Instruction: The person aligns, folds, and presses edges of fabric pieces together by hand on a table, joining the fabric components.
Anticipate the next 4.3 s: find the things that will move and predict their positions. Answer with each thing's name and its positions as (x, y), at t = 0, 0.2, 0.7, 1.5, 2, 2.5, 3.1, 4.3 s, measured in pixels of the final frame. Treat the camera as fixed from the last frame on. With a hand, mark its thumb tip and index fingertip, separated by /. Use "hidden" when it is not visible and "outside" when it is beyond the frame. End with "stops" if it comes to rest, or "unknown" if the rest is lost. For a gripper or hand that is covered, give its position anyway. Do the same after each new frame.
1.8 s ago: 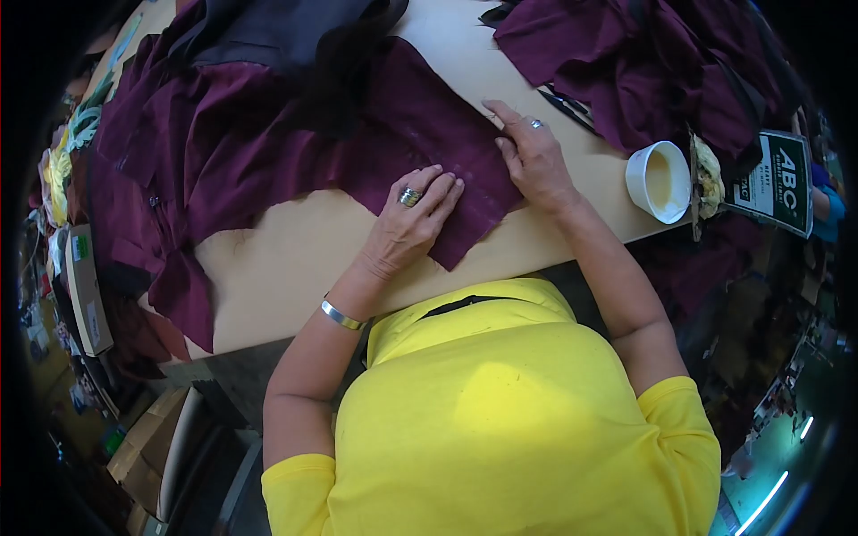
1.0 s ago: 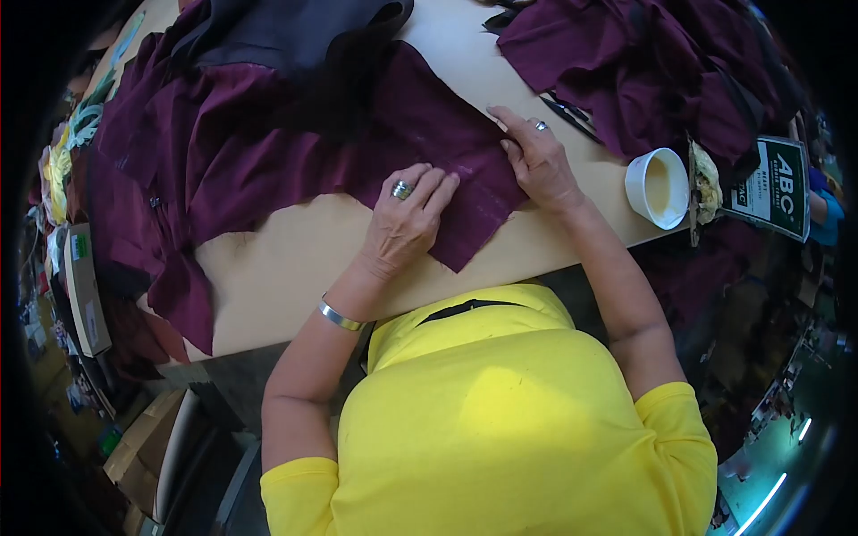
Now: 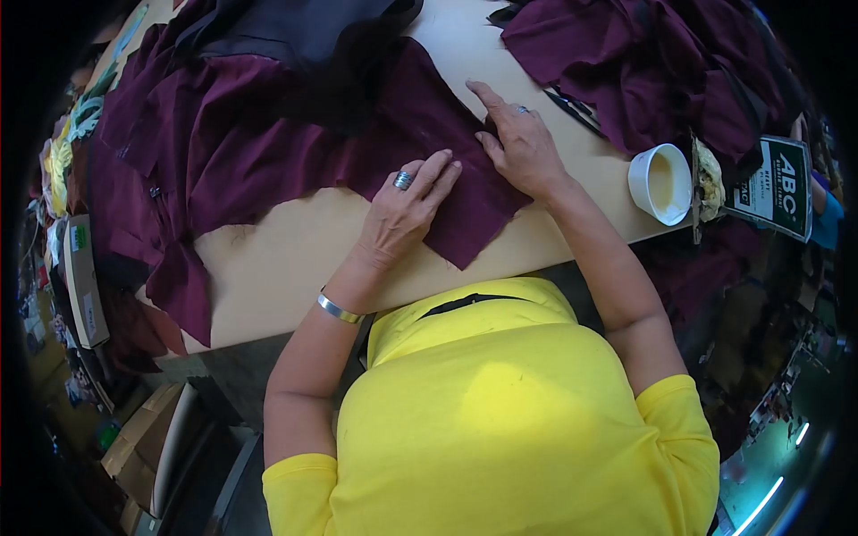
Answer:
maroon garment piece with dark lining: (375, 139) (376, 138) (377, 137) (380, 114) (381, 111) (384, 109) (382, 108) (389, 112)
left hand: (432, 195)/(454, 167) (428, 193)/(455, 164) (427, 192)/(450, 165) (425, 166)/(437, 156) (436, 170)/(443, 159) (427, 172)/(443, 161) (437, 168)/(446, 157) (438, 172)/(450, 163)
right hand: (488, 129)/(471, 82) (493, 122)/(474, 79) (496, 115)/(474, 82) (454, 193)/(463, 125) (456, 195)/(469, 122) (445, 190)/(463, 118) (446, 192)/(465, 117) (447, 197)/(464, 119)

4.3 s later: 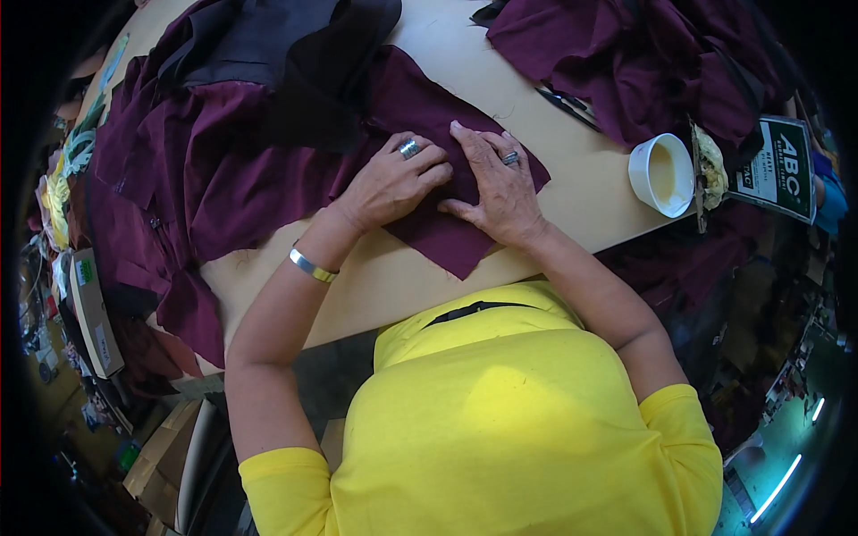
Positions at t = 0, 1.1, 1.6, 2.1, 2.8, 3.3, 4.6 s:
maroon garment piece with dark lining: (378, 126) (373, 143) stops
left hand: (434, 183)/(445, 172) (429, 209)/(456, 186) (415, 206)/(445, 180) (411, 191)/(438, 162) (416, 197)/(445, 168) (412, 194)/(435, 168) (403, 194)/(429, 159)
right hand: (445, 206)/(454, 128) (488, 124)/(472, 78) (480, 117)/(472, 64) (460, 116)/(457, 62) (461, 119)/(440, 70) (456, 120)/(447, 61) unknown

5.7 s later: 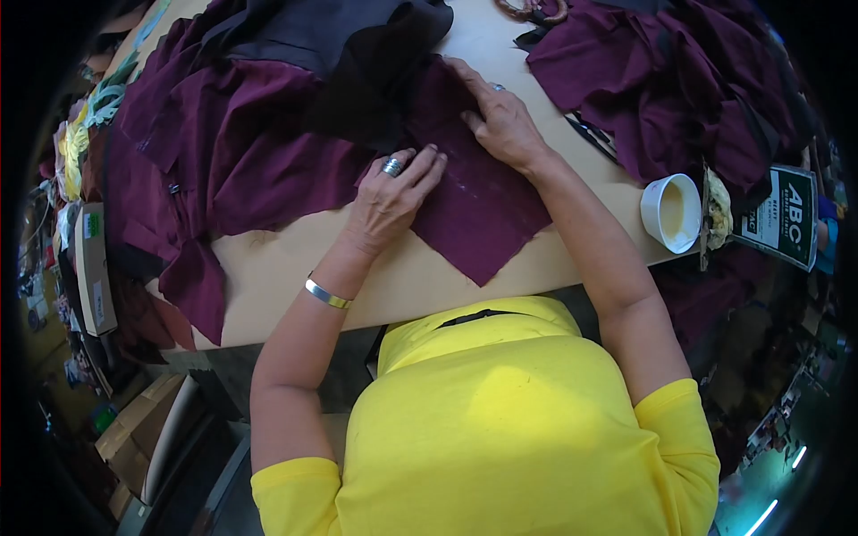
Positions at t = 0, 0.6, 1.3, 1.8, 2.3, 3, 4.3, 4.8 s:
maroon garment piece with dark lining: (395, 137) (392, 133) (391, 135) (388, 136) (386, 136) (386, 133) (387, 98) (374, 157)
left hand: (414, 182)/(441, 157) (401, 172)/(421, 148) (408, 178)/(431, 156) (365, 142)/(356, 121) (355, 135)/(349, 121) (363, 123)/(351, 107) (402, 131)/(398, 107) (416, 283)/(406, 232)
right hand: (464, 111)/(448, 57) (446, 104)/(441, 44) (470, 90)/(459, 40) (440, 174)/(399, 153) (444, 172)/(403, 152) (433, 162)/(406, 146) (513, 234)/(499, 227) (505, 51)/(495, 30)

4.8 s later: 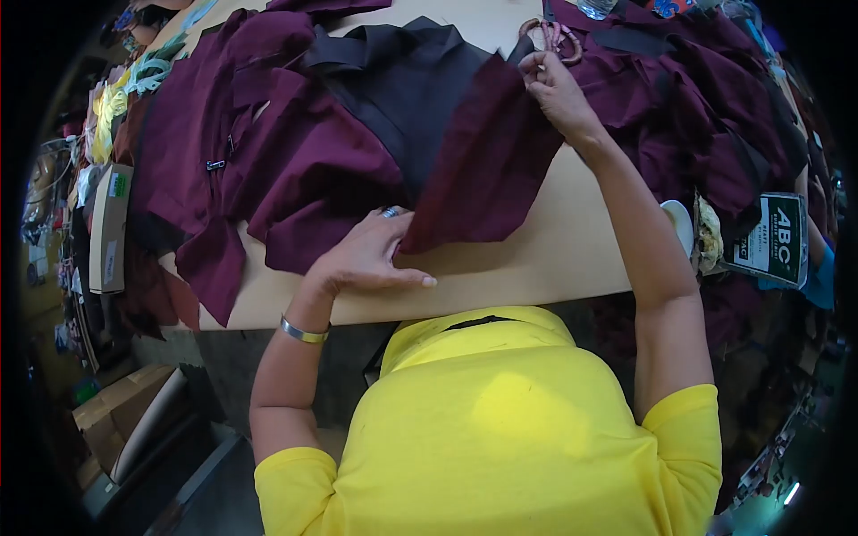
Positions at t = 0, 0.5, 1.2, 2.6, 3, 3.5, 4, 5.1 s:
maroon garment piece with dark lining: (409, 161) (400, 164) (403, 167) (406, 150) (408, 148) (411, 154) (410, 155) (405, 186)
left hand: (434, 270)/(428, 230) (408, 189)/(418, 188) (424, 236)/(418, 227) (439, 191)/(439, 192) (447, 201)/(446, 197) (454, 204)/(453, 202) (447, 194)/(450, 196) (456, 287)/(425, 280)
right hand: (526, 85)/(519, 67) (520, 95)/(518, 77) (513, 102)/(517, 86) (481, 187)/(529, 116) (469, 194)/(510, 113) (466, 195)/(484, 124) (465, 190)/(497, 118) (510, 91)/(525, 40)

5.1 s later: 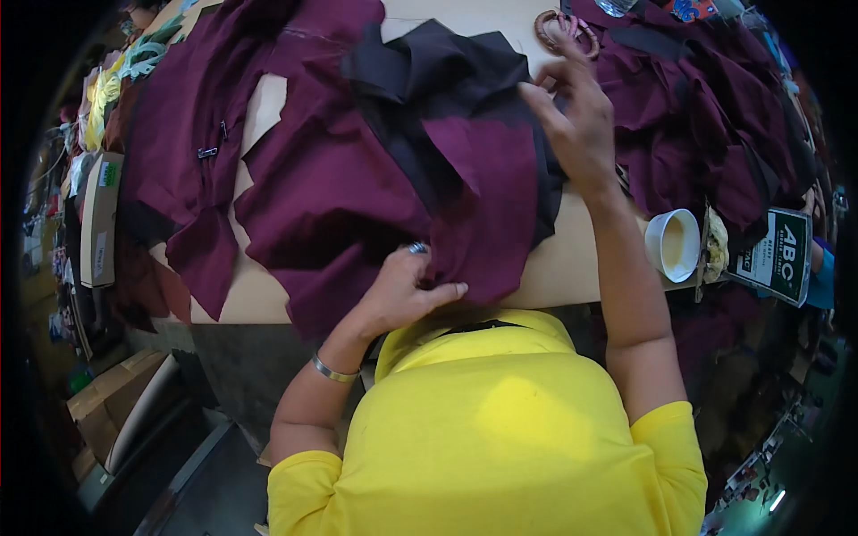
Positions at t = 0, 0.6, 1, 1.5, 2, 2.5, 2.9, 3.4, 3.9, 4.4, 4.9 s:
maroon garment piece with dark lining: (409, 181) (388, 166) (401, 134) (401, 139) (401, 142) (388, 136) (405, 133) (401, 140) (405, 142) (412, 131) (418, 130)
left hand: (460, 291)/(427, 281) (360, 301)/(367, 262) (237, 94)/(261, 63) (358, 199)/(366, 182) (382, 224)/(389, 207) (416, 150)/(426, 139) (348, 146)/(357, 130) (395, 221)/(385, 194) (427, 209)/(429, 194) (451, 182)/(463, 173) (483, 205)/(497, 191)
right hand: (531, 87)/(550, 33) (462, 34)/(411, 3) (525, 199)/(524, 145) (488, 136)/(489, 91) (454, 156)/(473, 92) (424, 129)/(435, 52) (513, 115)/(514, 52) (469, 129)/(502, 67) (480, 133)/(502, 75) (503, 168)/(511, 114) (530, 174)/(529, 135)

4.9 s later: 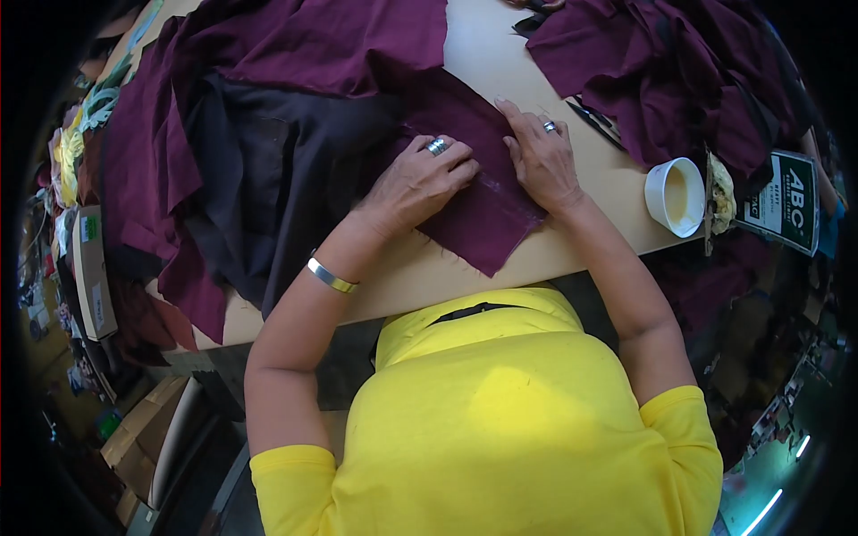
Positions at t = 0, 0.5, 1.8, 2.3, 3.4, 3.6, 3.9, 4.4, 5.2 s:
left hand: (461, 182)/(474, 165) (468, 172)/(468, 167) (468, 183)/(474, 182) (474, 178)/(481, 177) (490, 188)/(502, 187) (487, 188)/(503, 189) (499, 197)/(513, 196) (489, 201)/(516, 207) (513, 207)/(535, 206)
right hand: (509, 140)/(499, 98) (509, 137)/(495, 98) (504, 133)/(484, 102) (505, 131)/(481, 99) (507, 135)/(489, 101) (510, 137)/(491, 105) (506, 133)/(488, 105) (514, 144)/(492, 114) (511, 135)/(491, 111)

